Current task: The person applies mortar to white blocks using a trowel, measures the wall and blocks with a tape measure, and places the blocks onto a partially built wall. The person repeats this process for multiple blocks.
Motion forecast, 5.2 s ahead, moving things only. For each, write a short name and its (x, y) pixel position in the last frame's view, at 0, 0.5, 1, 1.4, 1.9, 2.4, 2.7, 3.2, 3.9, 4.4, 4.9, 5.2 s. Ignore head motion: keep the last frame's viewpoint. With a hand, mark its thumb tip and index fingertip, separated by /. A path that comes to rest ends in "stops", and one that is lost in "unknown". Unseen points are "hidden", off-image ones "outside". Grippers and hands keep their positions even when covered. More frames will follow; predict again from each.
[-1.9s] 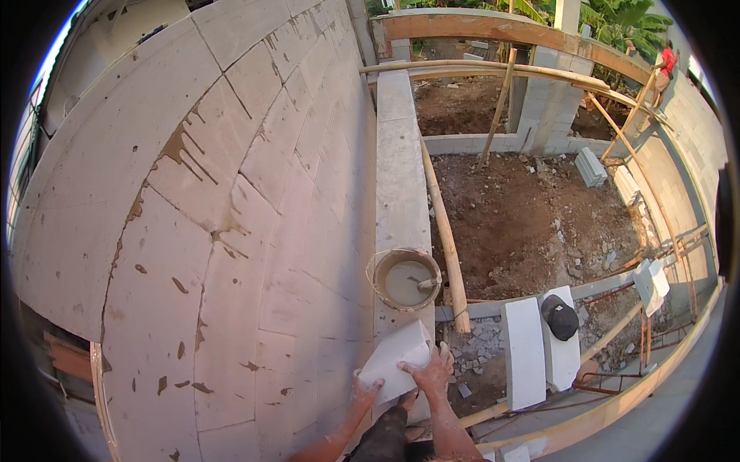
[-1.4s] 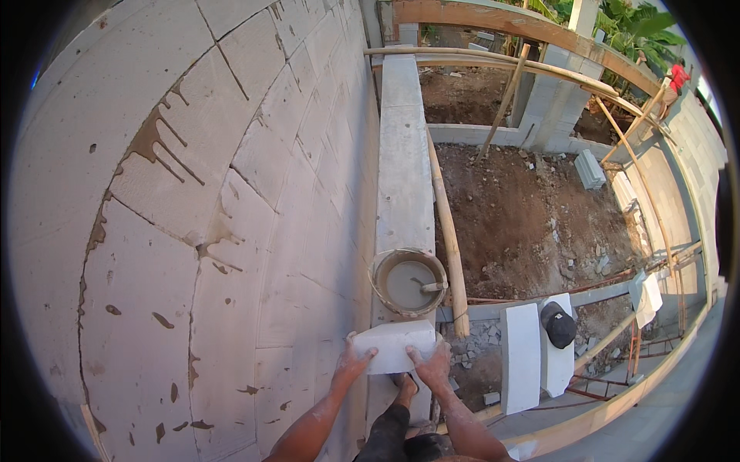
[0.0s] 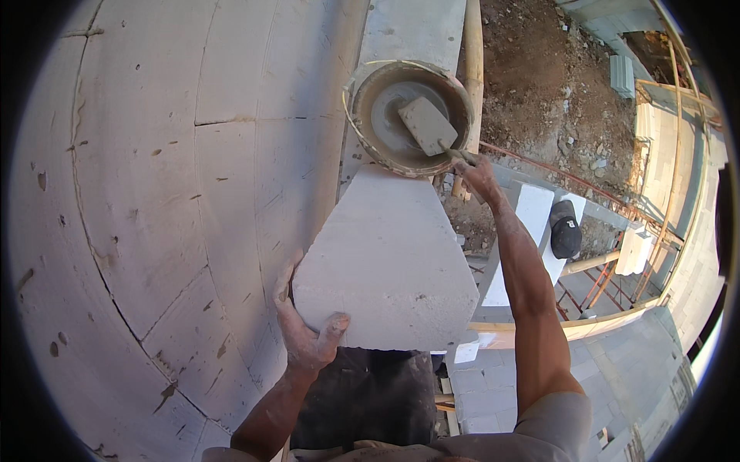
large white block: (385, 266) (388, 270) (391, 255) (375, 248) (388, 256) (383, 267) (388, 271) (395, 256) (380, 257) (387, 270) (399, 258) (389, 283)
mortar trowel: (434, 132) (529, 222) (425, 310) (404, 295) (518, 335) (429, 119) (471, 153) (436, 320) (483, 275) (442, 138) (434, 136) (434, 136)
left hand: (349, 320)/(290, 261) (344, 305)/(305, 245) (336, 278)/(308, 231) (331, 271)/(314, 221) (331, 277)/(311, 220) (340, 287)/(310, 225) (344, 288)/(309, 228) (335, 274)/(314, 218) (336, 280)/(308, 218) (343, 301)/(313, 230) (349, 304)/(324, 233) (367, 324)/(328, 248)
right hand: (454, 158)/(455, 162) (567, 311)/(563, 279) (473, 367)/(477, 352) (428, 338)/(433, 339) (466, 378)/(482, 359) (436, 142)/(443, 141) (502, 181)/(491, 191) (493, 388)/(505, 368) (521, 294)/(522, 293) (479, 188)/(480, 171) (486, 241)/(482, 224) (401, 189)/(412, 187)

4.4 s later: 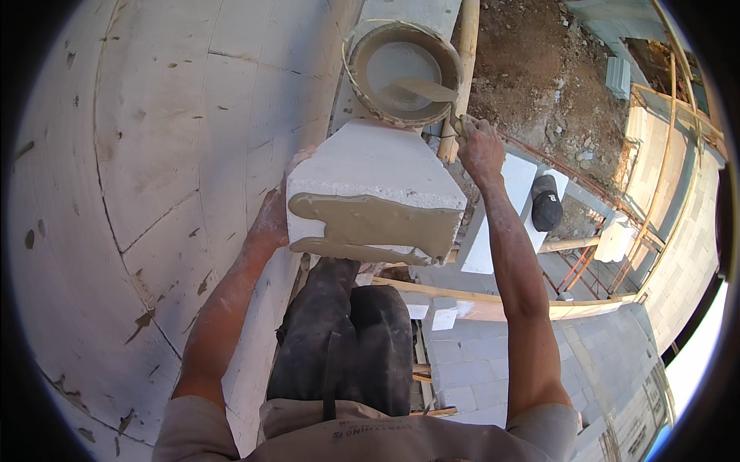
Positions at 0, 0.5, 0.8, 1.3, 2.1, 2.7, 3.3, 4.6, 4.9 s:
large white block: (376, 196) (385, 198) (378, 206) (452, 201) (437, 198) (455, 382) hidden hidden hidden
left hand: (330, 228)/(308, 152) (337, 232)/(317, 161) (354, 251)/(321, 171) (444, 275)/(428, 220) (372, 302)/(369, 261) (411, 380)/(519, 395) unknown
right hand: (465, 140)/(467, 125) (470, 194)/(466, 178) (393, 121)/(402, 126) (368, 210)/(364, 172) (442, 243)/(427, 194) (486, 412)/(499, 377) unknown

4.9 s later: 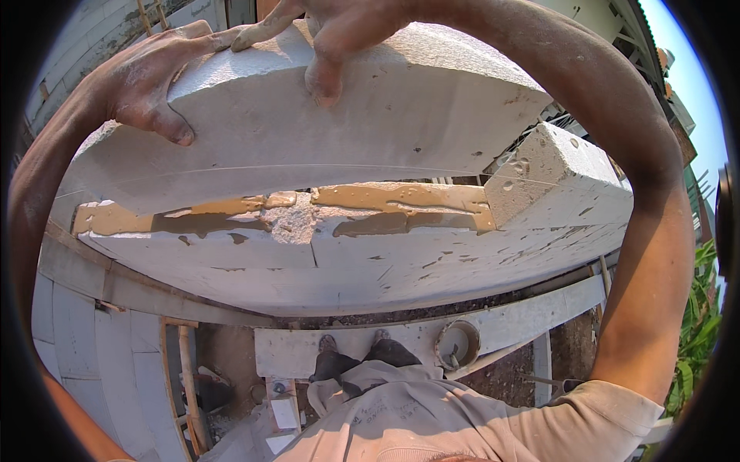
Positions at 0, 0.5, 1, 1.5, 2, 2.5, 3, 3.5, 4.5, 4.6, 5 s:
large white block: (318, 121) (372, 166) (324, 185) (306, 193) (416, 165) (415, 165) (419, 166) (396, 172) (367, 183) (349, 191) (277, 185)
yellow-handled claw hammer: (620, 166) (620, 166) (620, 166) (620, 166) (620, 166) (620, 163) (610, 98) (574, 85) (427, 62) (391, 44) (249, 25)
left hand: (181, 130)/(262, 39) (205, 152)/(278, 74) (253, 171)/(308, 81) (250, 168)/(335, 80) (291, 148)/(275, 81) (320, 129)/(281, 74) (299, 219)/(311, 80) (313, 208)/(317, 76) (376, 178)/(327, 82) (399, 147)/(343, 87) (365, 154)/(313, 101)
right hand: (340, 88)/(263, 39) (410, 139)/(326, 76) (410, 162)/(323, 90) (431, 152)/(349, 92) (581, 52)/(557, 14) (639, 185)/(628, 164) (642, 98)/(645, 91) (476, 75)/(483, 71) (447, 52)/(474, 44) (429, 24)/(451, 15) outside

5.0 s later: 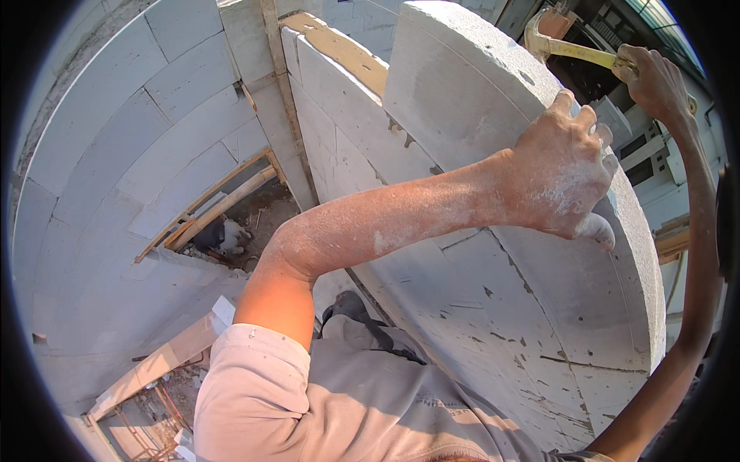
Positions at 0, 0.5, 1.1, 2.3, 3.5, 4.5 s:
large white block: (520, 173) (522, 155) (534, 161) (524, 165) (525, 214) (526, 201)
yellow-handled claw hammer: (582, 53) hidden hidden (696, 155) (683, 370) (675, 310)
left hand: (592, 224)/(594, 156) (601, 219)/(601, 176) (600, 226)/(607, 177) (336, 34)/(372, 31) (367, 52)/(365, 36) (384, 64)/(374, 35)
right hand: (626, 63)/(626, 49) outside outside (704, 187)/(690, 201) unknown

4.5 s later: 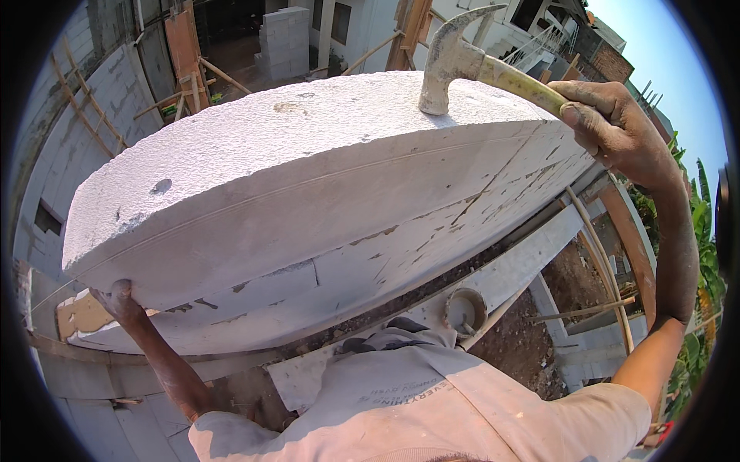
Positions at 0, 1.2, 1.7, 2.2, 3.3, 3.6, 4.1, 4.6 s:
large white block: (301, 185) (313, 178) (310, 181) (190, 250) (259, 171) (246, 178) (350, 161) (338, 161)
yellow-handled claw hammer: (506, 79) (595, 56) (551, 88) outside (61, 273) (93, 217) (335, 50) (547, 37)
left hand: (121, 278)/(92, 262) (111, 282)/(91, 266) (110, 278)/(90, 263) (140, 297)/(92, 281) (351, 166)/(293, 159) (330, 160)/(274, 143) (313, 206)/(298, 133) (345, 194)/(312, 127)
right hand: (562, 102)/(540, 87) (596, 70)/(585, 68) (578, 89)/(575, 73) outside unknown

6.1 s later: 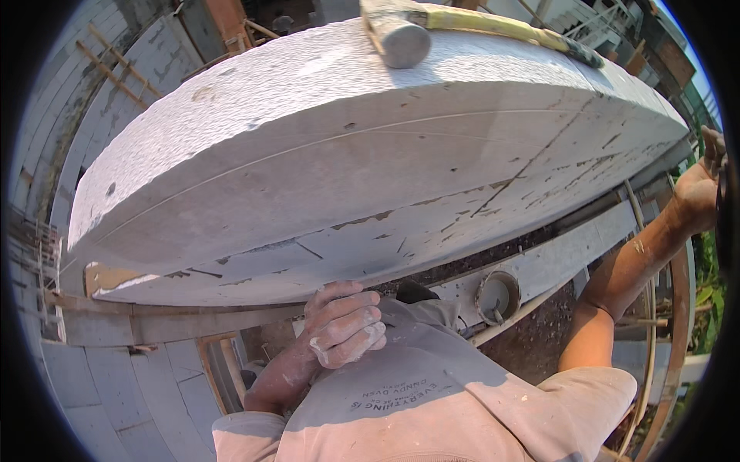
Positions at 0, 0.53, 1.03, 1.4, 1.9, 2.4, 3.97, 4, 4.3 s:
left hand: (387, 327)/(380, 330) (381, 311)/(389, 297) (399, 300)/(399, 292) (410, 288)/(406, 283) (491, 283)/(488, 279) (518, 331)/(515, 329) (404, 360)/(405, 364) (402, 361)/(404, 363) (370, 373)/(368, 375)

